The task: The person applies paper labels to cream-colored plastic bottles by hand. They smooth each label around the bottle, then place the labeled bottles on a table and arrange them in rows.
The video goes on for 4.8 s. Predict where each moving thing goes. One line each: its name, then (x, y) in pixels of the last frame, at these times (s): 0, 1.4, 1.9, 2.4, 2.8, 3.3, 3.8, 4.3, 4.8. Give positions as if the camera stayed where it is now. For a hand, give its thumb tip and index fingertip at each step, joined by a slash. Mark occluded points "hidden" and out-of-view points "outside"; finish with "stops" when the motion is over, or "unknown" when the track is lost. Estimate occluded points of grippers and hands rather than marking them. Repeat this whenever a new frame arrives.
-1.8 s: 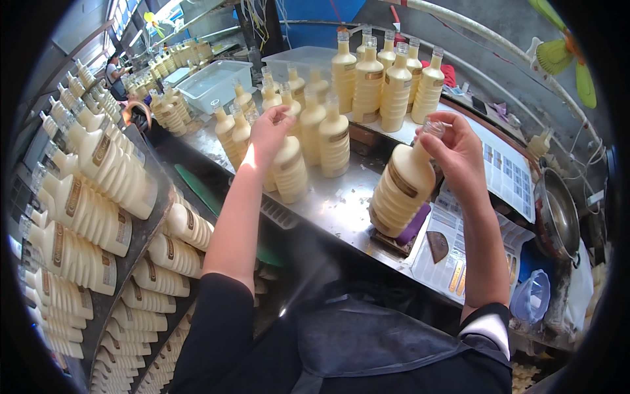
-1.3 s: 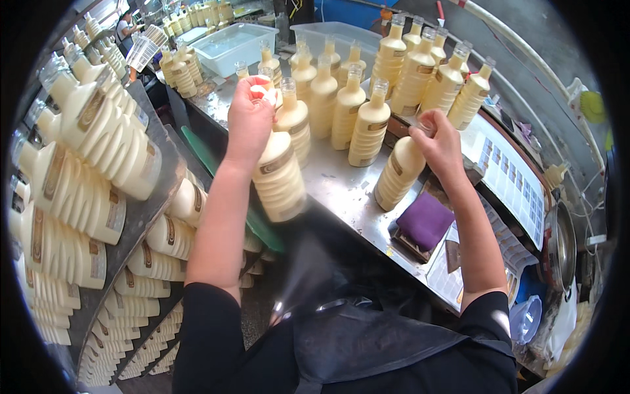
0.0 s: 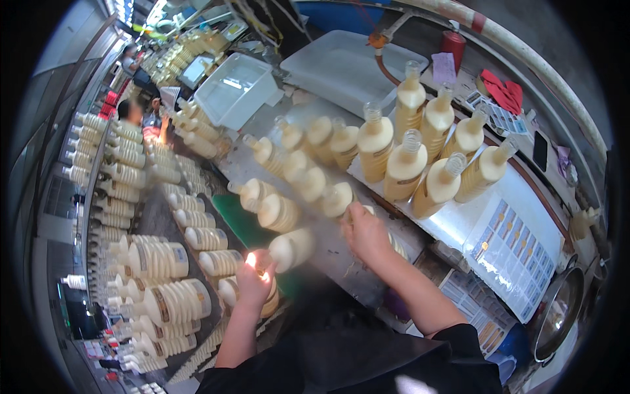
cream ribbed bottle: (236, 293) outside outside outside outside outside (136, 389) (120, 346) (121, 332)
cream ribbed bottle: (291, 249) (263, 376) outside outside outside outside (121, 373) (110, 336) (112, 320)
cream ribbed bottle: (356, 219) (317, 289) (287, 305) (282, 312) (227, 381) outside (113, 343) (111, 315) (115, 309)
cream ribbed bottle: (394, 248) hidden hidden hidden hidden (171, 391) (130, 325) (121, 306) (126, 300)
left hand: (275, 260)/(268, 253) (252, 385)/(247, 387) outside outside outside outside (110, 375)/(108, 374) (98, 326)/(96, 326) (100, 308)/(97, 308)
right hand: (344, 223)/(352, 212) (311, 290)/(304, 283) (284, 317)/(280, 309) (281, 322)/(274, 320) (221, 387)/(215, 384) outside (96, 340)/(95, 336) (97, 311)/(95, 306) (101, 305)/(99, 300)

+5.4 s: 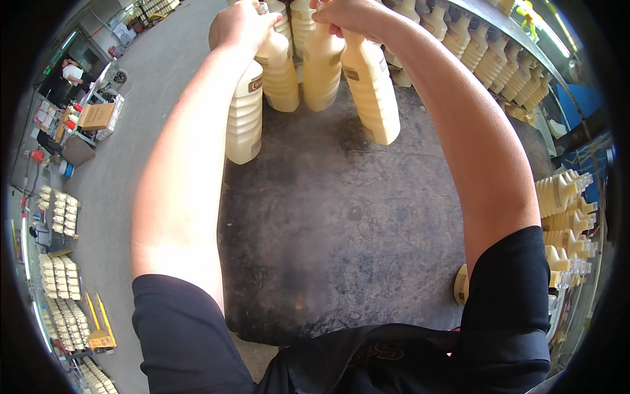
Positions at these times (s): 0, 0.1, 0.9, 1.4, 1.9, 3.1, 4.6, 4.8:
cream ribbed bottle: (244, 114) (241, 113) (241, 82) (245, 88) (245, 87) (239, 75) stops
cream ribbed bottle: (371, 91) (367, 89) (375, 85) (375, 80) (364, 66) stops
cream ribbed bottle: (462, 285) (462, 285) (462, 285) (462, 285) (462, 285) (462, 285) (399, 263) (291, 222)
cream ribbed bottle: (520, 280) (520, 280) (520, 280) (520, 280) (520, 280) (520, 280) (497, 275) (408, 223)
cream ribbed bottle: (538, 275) (538, 275) (538, 275) (538, 275) (538, 275) (538, 275) (530, 267) (526, 270)
cream ribbed bottle: (548, 272) (548, 272) (548, 272) (548, 272) (548, 272) (548, 272) (542, 303) (542, 308)
left hand: (276, 16)/(252, 5) (277, 18)/(253, 5) (228, 9)/(211, 5) (270, 14)/(256, 7) (273, 15)/(262, 6) (502, 320)/(550, 261) (532, 244)/(537, 221) (439, 177)/(450, 149)
right hand: (314, 13)/(315, 9) (310, 13)/(310, 8) (364, 21)/(372, 18) (375, 20)/(378, 11) (360, 8)/(363, 2) unknown

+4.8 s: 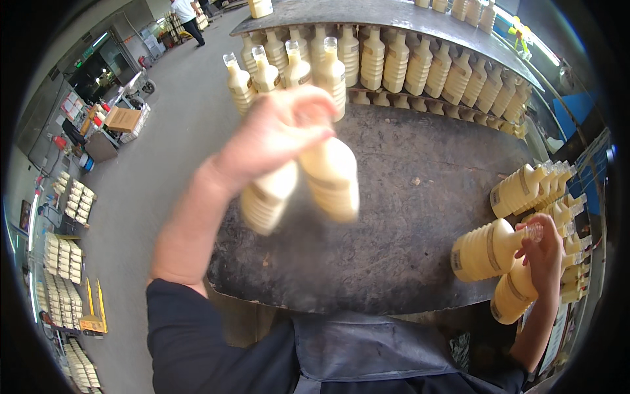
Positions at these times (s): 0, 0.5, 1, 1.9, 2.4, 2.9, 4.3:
cream ribbed bottle: (268, 195) (219, 143) (231, 135) (239, 124) (240, 125) (237, 123) hidden
cream ribbed bottle: (332, 177) (252, 119) (258, 117) stops
cream ribbed bottle: (485, 250) (309, 123) (289, 115) (292, 107) stops
cream ribbed bottle: (514, 294) (367, 159) (333, 141) (327, 124) (332, 115) (338, 115) hidden
left hand: (329, 132)/(336, 116) (245, 82)/(251, 73) (255, 84)/(264, 75) (223, 64)/(230, 60) (232, 86)/(225, 75) (226, 92)/(207, 71) (385, 91)/(388, 83)
right hand: (527, 239)/(528, 220) (346, 80)/(359, 68) (292, 75)/(307, 63) (328, 71)/(345, 59) (327, 74)/(344, 64) (326, 69)/(341, 60) (397, 188)/(394, 182)

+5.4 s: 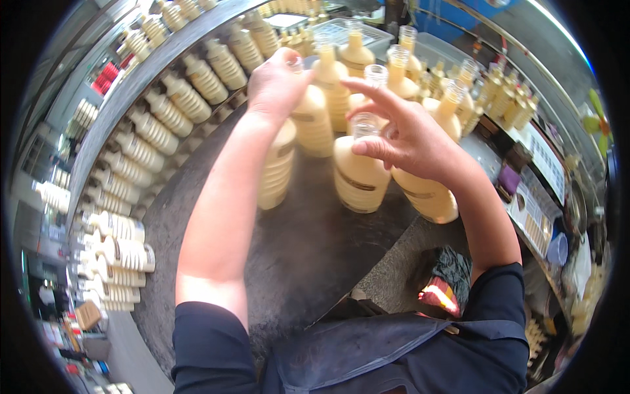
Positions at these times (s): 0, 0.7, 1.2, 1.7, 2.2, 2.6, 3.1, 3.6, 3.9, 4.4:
cream ribbed bottle: (276, 163) (154, 335) (137, 357) (132, 339) (125, 334) (127, 323) (127, 323) (115, 333) stops
cream ribbed bottle: (311, 118) (128, 325) (120, 346) (117, 331) (112, 325) stops
cream ribbed bottle: (360, 172) (247, 250) (132, 321) (131, 307) (127, 303) stops
cream ribbed bottle: (426, 193) (300, 277) (152, 329) (155, 314) (142, 315) (137, 302) (136, 293) (139, 288) stops
left hand: (315, 69)/(297, 58) (120, 304)/(108, 292) (105, 330)/(100, 325) (100, 312)/(96, 302) (81, 312)/(78, 302) (81, 309)/(79, 304) (82, 311)/(81, 307) (139, 316)/(112, 307) (133, 321)/(120, 314) (134, 312)/(121, 307)
right hand: (355, 148)/(345, 82) (233, 230)/(217, 189) (107, 309)/(105, 292) (102, 294)/(101, 276) (91, 290)/(88, 265) (100, 283)/(100, 265) (107, 282)/(107, 265) (118, 286)/(105, 263) (151, 288)/(133, 272) (207, 286)/(190, 277)

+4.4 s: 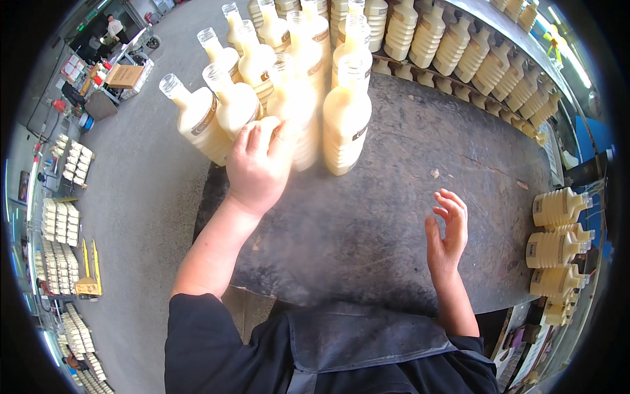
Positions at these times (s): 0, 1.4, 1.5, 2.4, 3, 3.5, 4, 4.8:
cream ribbed bottle: hidden (551, 248) (551, 248) (551, 248) (550, 251) (540, 271) (532, 262) (392, 101)
cream ribbed bottle: hidden (568, 252) (568, 252) (568, 252) (568, 252) (568, 252) (562, 247) (441, 84)
cream ribbed bottle: hidden (552, 279) (552, 279) (552, 279) (552, 279) (551, 280) (547, 279) (482, 101)
cream ribbed bottle: hidden (566, 286) (566, 286) (566, 286) (569, 279) (561, 295) (555, 309) (516, 139)
left hand: (292, 138)/(291, 116) (471, 338)/(480, 305) (510, 334)/(525, 302) (569, 237)/(566, 221) (574, 250)/(582, 230) (578, 253)/(587, 232) (576, 234)/(581, 221) (442, 39)/(441, 26)
right hand: (430, 217)/(438, 200) (494, 283)/(480, 265) (524, 310)/(533, 275) (508, 304)/(528, 280) (588, 264)/(587, 261) (567, 300)/(577, 272) (567, 283)/(574, 272) (507, 66)/(504, 56)

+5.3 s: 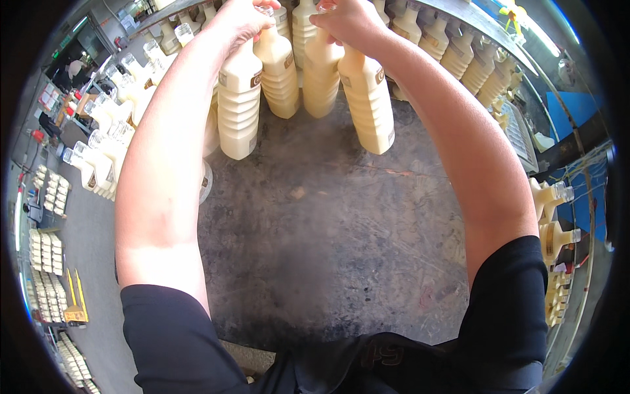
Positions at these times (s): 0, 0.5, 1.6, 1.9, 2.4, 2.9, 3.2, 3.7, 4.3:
cream ribbed bottle: (239, 103) (233, 81) (247, 94) (244, 91) (309, 87) hidden hidden hidden hidden
cream ribbed bottle: (278, 75) (277, 75) (278, 79) (275, 78) (340, 73) hidden hidden hidden hidden
cream ribbed bottle: (367, 100) (371, 91) (365, 74) (359, 75) hidden hidden hidden hidden hidden
cream ribbed bottle: (519, 201) (519, 201) (519, 201) (519, 201) (519, 201) (519, 201) (519, 209) (485, 161) (380, 86)
cream ribbed bottle: (541, 208) (541, 208) (541, 208) (541, 208) (541, 208) (541, 208) (541, 208) (539, 210) (498, 128)
cream ribbed bottle: (553, 242) (553, 242) (553, 242) (553, 242) (553, 242) (553, 242) (553, 242) (549, 243) (516, 159)
left hand: (268, 21)/(272, 8) (224, 18)/outside (283, 20)/(257, 5) (276, 25)/(256, 7) outside (545, 179)/(542, 161) (554, 193)/(549, 166) (515, 117)/(509, 99) (397, 36)/(391, 21)
right hand: (312, 16)/(324, 6) (355, 1)/outside (365, 16)/(377, 9) (354, 14)/(365, 10) (492, 67)/(434, 44) (508, 326)/(508, 313) (570, 237)/(581, 226) (550, 188)/(553, 170) (511, 85)/(507, 78)

